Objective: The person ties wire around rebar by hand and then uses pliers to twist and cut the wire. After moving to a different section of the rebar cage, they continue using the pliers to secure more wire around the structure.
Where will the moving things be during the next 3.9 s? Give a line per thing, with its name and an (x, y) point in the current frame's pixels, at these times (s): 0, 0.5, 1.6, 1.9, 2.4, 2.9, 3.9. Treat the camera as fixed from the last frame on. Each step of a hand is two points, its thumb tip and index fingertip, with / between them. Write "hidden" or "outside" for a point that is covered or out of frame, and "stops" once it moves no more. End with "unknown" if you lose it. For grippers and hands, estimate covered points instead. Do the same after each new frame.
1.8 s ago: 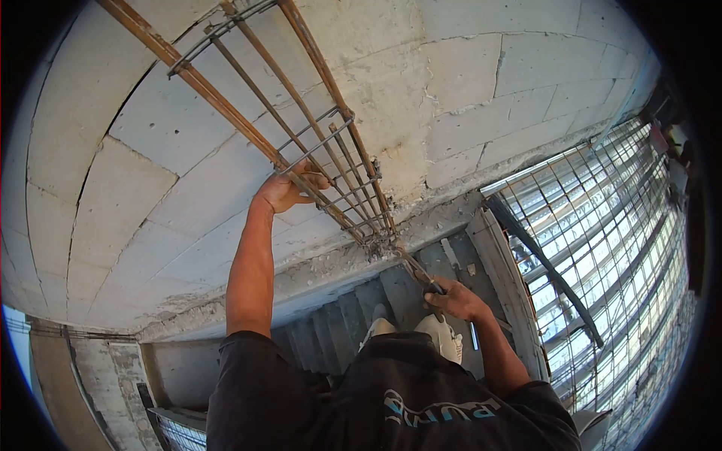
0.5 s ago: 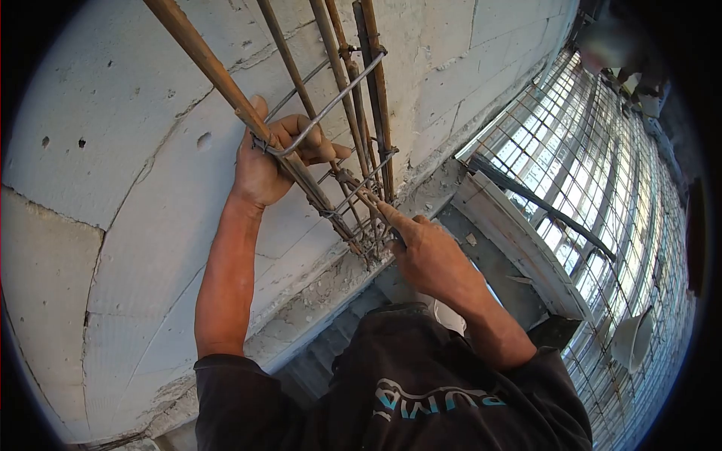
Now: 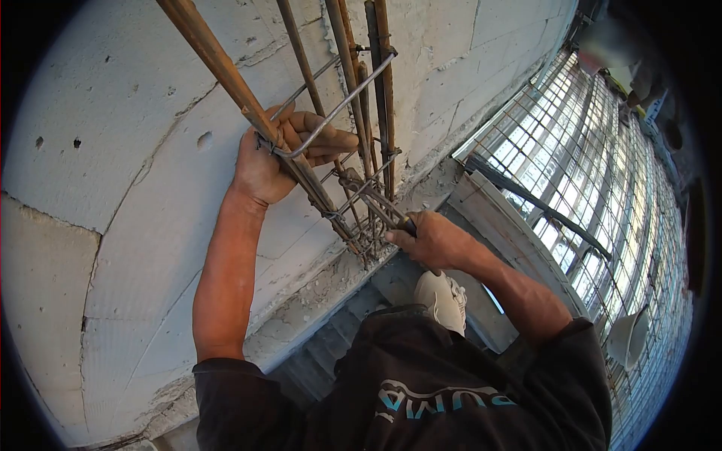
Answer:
right hand: (394, 237)/(404, 237) (384, 237)/(394, 237) (399, 254)/(405, 231) (396, 250)/(391, 240) (388, 233)/(394, 227) (388, 238)/(389, 231) (374, 232)/(386, 241)

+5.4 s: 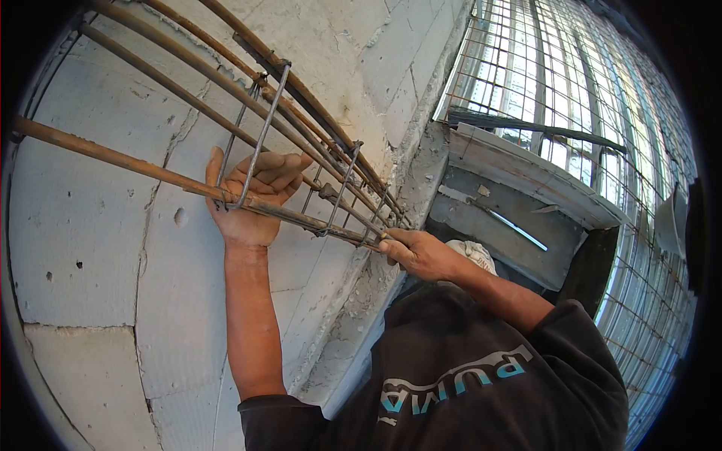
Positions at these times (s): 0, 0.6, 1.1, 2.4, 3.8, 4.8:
long steel tying pliers: (354, 215) (360, 214) (371, 223) (393, 212) outside outside
left hand: (212, 157)/(273, 155) (261, 209)/(300, 200) (283, 212)/(313, 210) (329, 227)/(318, 207) unknown
right hand: (384, 244)/(386, 247) (386, 236)/(387, 245) (390, 238)/(386, 249) (424, 249)/(428, 235) outside outside

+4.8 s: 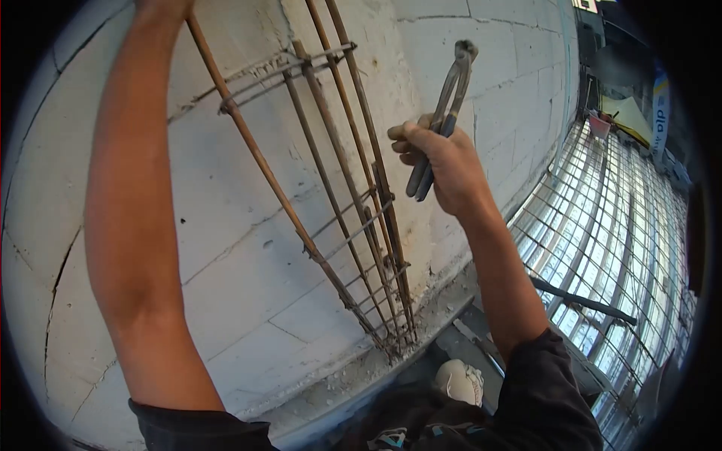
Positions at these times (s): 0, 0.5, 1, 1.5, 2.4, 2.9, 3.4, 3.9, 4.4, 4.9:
long steel tying pliers: (447, 110) (552, 363) (553, 434) (534, 371) (416, 332) (503, 382) (526, 419) (535, 419) (518, 434) outside

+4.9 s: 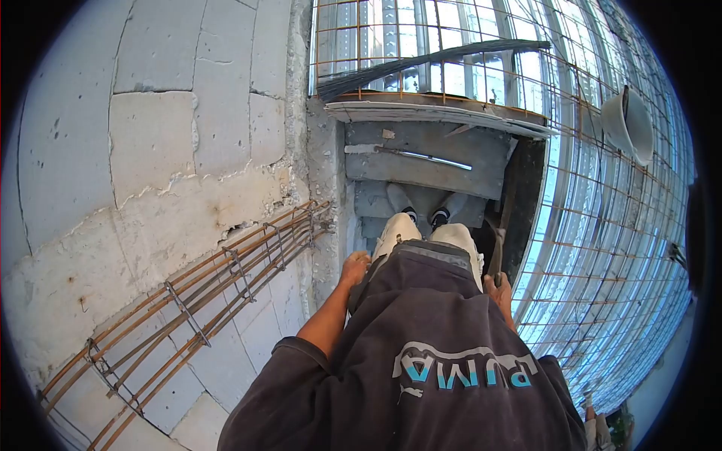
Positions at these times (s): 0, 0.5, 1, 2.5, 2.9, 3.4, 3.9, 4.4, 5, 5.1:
long steel tying pliers: (496, 258) (496, 215) (446, 248) (429, 228) (426, 206) (408, 182) (398, 203) (400, 212) stops
short piece of thin tie wire: hidden hidden hidden (333, 177) (359, 176) (392, 214) (393, 219) (392, 226) (391, 229) (386, 228)
left hand: (367, 257)/(366, 253) (352, 243)/(346, 237) (331, 207)/(322, 205) (338, 177)/(331, 177) (367, 173)/(363, 181) (397, 218)/(395, 223) (384, 204)/(390, 217) (386, 221)/(389, 226) (383, 231)/(383, 239) (377, 231)/(375, 237)
right hand: (488, 273)/(491, 283) (487, 219)/(486, 228) (443, 251)/(446, 262) (425, 233)/(428, 240) (418, 209)/(420, 215) (397, 178)/(393, 183) (400, 217)/(401, 220) (401, 224)/(403, 223) (400, 222)/(405, 229) (397, 219)/(402, 228)

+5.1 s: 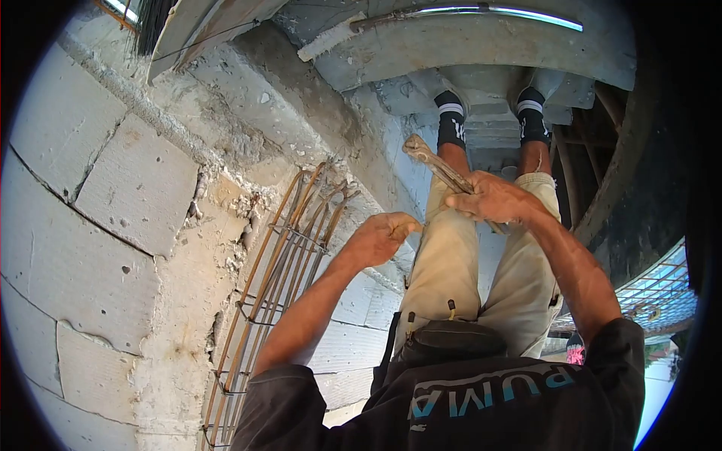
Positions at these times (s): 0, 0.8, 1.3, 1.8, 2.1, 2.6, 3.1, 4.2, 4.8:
long steel tying pliers: (447, 176) (380, 161) (369, 180) (347, 170) (349, 167) (361, 144) (355, 166) (352, 165) (348, 155)
short piece of thin tie wire: (432, 216) (306, 165) (324, 173) (318, 169) (318, 163) (325, 168) (325, 169) (322, 186) (317, 183)
left hand: (416, 229)/(417, 230) (304, 165)/(306, 161) (310, 181)/(317, 166) (306, 166)/(305, 160) (312, 155)/(313, 150) (318, 159)/(316, 154) (317, 164)/(321, 167) (307, 190)/(316, 187) (318, 181)/(326, 182)
right hand: (450, 202)/(465, 211) (379, 182)/(388, 184) (352, 187)/(358, 195) (329, 172)/(332, 180) (334, 170)/(335, 176) (343, 162)/(345, 158) (338, 174)/(335, 175) (333, 193)/(337, 192) (327, 181)/(332, 184)

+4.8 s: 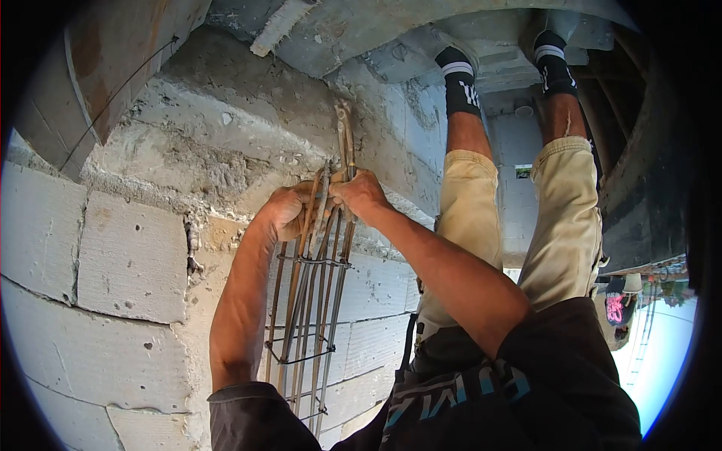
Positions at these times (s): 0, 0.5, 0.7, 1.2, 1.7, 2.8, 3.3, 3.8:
long steel tying pliers: (347, 152) (355, 152) (355, 154) (350, 145) (350, 154) (308, 171) (308, 165) (311, 155)
short piece of thin tie wire: (319, 194) (326, 191) (326, 192) (315, 182) (326, 188) (320, 187) (321, 181) (322, 180)
left hand: (319, 193)/(329, 190) (307, 197)/(313, 193) (303, 201)/(310, 193) (288, 188)/(290, 182) (308, 198)/(312, 197) (315, 187)/(311, 184) (308, 181)/(306, 181) (307, 180)/(305, 175)
right hand: (330, 189)/(337, 190) (343, 189)/(344, 191) (346, 191)/(346, 191) (344, 187)/(350, 190) (348, 195)/(345, 188) (334, 199)/(337, 185) (340, 187)/(339, 178) (340, 180)/(340, 173)

